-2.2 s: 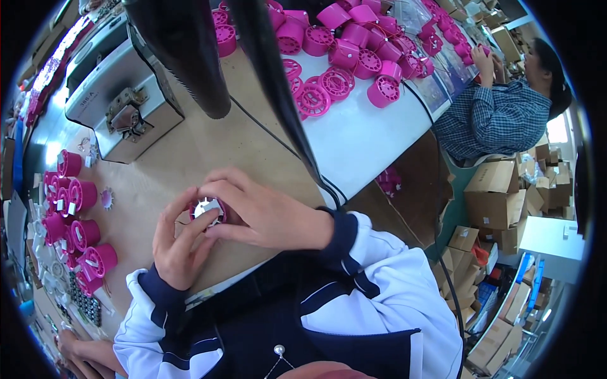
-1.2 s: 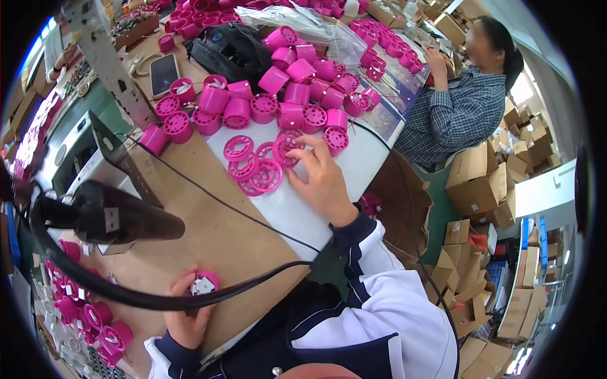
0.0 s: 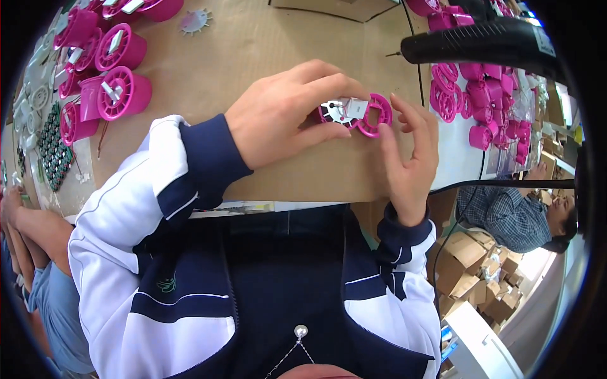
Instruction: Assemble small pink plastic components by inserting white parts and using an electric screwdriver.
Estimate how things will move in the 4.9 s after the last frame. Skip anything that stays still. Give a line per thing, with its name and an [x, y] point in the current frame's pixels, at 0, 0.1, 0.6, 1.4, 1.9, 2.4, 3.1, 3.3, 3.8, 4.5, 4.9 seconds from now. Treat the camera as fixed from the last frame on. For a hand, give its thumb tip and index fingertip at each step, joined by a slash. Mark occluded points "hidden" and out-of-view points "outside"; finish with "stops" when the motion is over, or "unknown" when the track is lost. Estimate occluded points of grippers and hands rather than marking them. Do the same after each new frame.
left hand: [336, 131]/[351, 97] [328, 129]/[346, 97] [330, 133]/[348, 94] [324, 120]/[338, 81] [293, 105]/[296, 103] [284, 106]/[287, 109] [332, 124]/[348, 79] [331, 134]/[342, 92] [334, 129]/[345, 90] [326, 130]/[342, 89] [323, 132]/[345, 93]
right hand: [383, 130]/[392, 103] [373, 132]/[385, 105] [346, 134]/[344, 116] [340, 134]/[348, 97] [326, 131]/[332, 94] [325, 133]/[332, 96] [349, 135]/[363, 101] [346, 129]/[356, 105] [348, 128]/[356, 105] [356, 126]/[360, 102] [402, 127]/[433, 89]

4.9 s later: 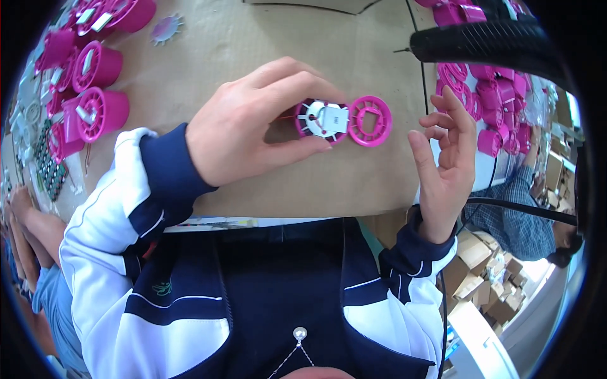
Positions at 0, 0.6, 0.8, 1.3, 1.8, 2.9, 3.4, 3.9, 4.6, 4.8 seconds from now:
pink cylindrical housing: [320, 120] [319, 116] [318, 114] [323, 114] [328, 123] hidden [319, 126] [302, 123] [306, 120] [307, 119]
pink spoked ring cover: [369, 121] [369, 121] [369, 121] [401, 130] [406, 137] [406, 154] [348, 122] [340, 121] [331, 118] [331, 115]
right hand: [403, 133]/[441, 90] [350, 143]/[396, 85] [354, 147]/[388, 90] [365, 155]/[394, 94] [406, 161]/[394, 93] [399, 188]/[413, 103] [321, 155]/[360, 86] [311, 155]/[349, 84] [315, 156]/[333, 80] [316, 152]/[329, 80]

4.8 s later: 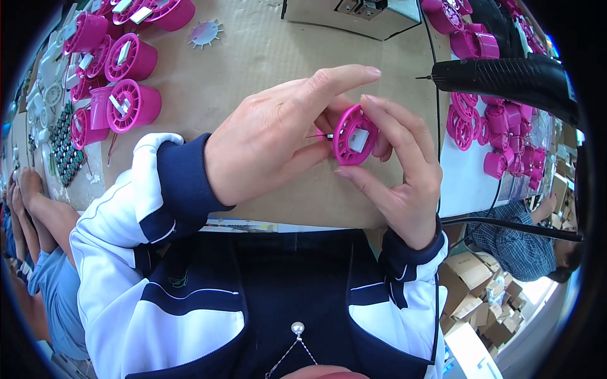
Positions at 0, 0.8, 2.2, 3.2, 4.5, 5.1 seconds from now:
pink cylindrical housing: [334, 137] [308, 129] [345, 133] [345, 134] stops
pink spoked ring cover: [356, 135] [329, 129] [354, 134] [354, 136] [351, 142] [347, 138]
white toothed disc with wired silver blocks: [356, 139] [323, 128] [355, 137] [355, 139] [347, 143] [342, 138]
left hand: [316, 142]/[367, 77] [270, 142]/[322, 90] [322, 157]/[357, 96] [326, 163]/[351, 99] [320, 156]/[338, 131] [319, 165]/[334, 140]
right hand: [338, 168]/[356, 104] [312, 154]/[342, 104] [332, 162]/[354, 102] [331, 163]/[358, 102] [324, 162]/[352, 106] [319, 160]/[361, 105]

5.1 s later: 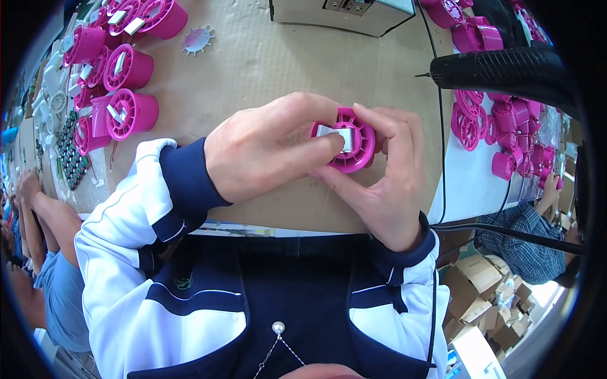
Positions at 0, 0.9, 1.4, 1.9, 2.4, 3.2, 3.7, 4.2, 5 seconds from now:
pink spoked ring cover: [343, 139] [347, 143] [343, 142] [342, 143] [345, 139] [352, 137] [361, 135] [349, 144] [343, 141]
white toothed disc with wired silver blocks: [339, 139] [339, 150] [340, 145] [340, 144] [337, 144] [352, 136] [366, 135] [345, 139] [335, 140]
left hand: [315, 168]/[330, 142] [313, 156]/[331, 137] [311, 156]/[329, 144] [308, 154]/[330, 144] [306, 151]/[329, 141] [299, 132]/[305, 120] [291, 128]/[287, 117] [325, 173]/[346, 143] [327, 173]/[336, 139]
right hand: [315, 163]/[354, 104] [331, 174]/[352, 113] [328, 175]/[343, 113] [328, 175]/[342, 110] [329, 172]/[347, 110] [334, 171]/[356, 107] [332, 173]/[364, 106] [332, 171]/[356, 111] [341, 173]/[347, 106]

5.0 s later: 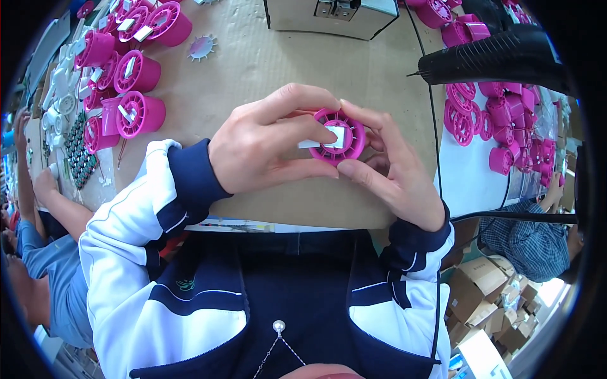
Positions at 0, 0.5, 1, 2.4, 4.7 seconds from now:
black electric screwdriver: [495, 59] [495, 59] [495, 59] [488, 62] [466, 117]
left hand: [324, 169]/[330, 136] [326, 169]/[338, 111] [333, 169]/[337, 115] [334, 158]/[346, 103] [338, 163]/[348, 116]
right hand: [336, 168]/[340, 105] [345, 166]/[340, 111] [344, 172]/[341, 114] [460, 46]/[461, 22] unknown

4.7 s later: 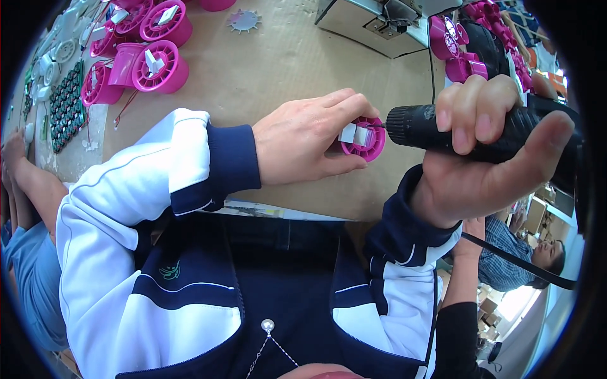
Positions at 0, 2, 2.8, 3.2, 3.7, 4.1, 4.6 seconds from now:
pink cylindrical housing: [359, 138] [358, 115] [356, 113] [354, 112] [360, 112] [327, 108] [309, 88]
pink spoked ring cover: [363, 138] [361, 114] [360, 112] [358, 110] [363, 110] [328, 107] [312, 86]
black electric screwdriver: [479, 133] [466, 33] [463, 119] [453, 116] [434, 117] [531, 120] [516, 82]
white toothed disc with wired silver blocks: [355, 135] [351, 111] [352, 109] [351, 108] [356, 107] [321, 99] [301, 86]
left hand: [351, 158]/[370, 118] [350, 141]/[373, 95] [350, 135]/[375, 91] [351, 135]/[377, 91] [351, 132]/[370, 90] [325, 126]/[338, 80] [307, 108]/[318, 58]
right hand: [567, 178]/[543, 91] [569, 127]/[559, 96] [540, 125]/[515, 73] [537, 120]/[514, 65] [530, 116]/[497, 72] unknown

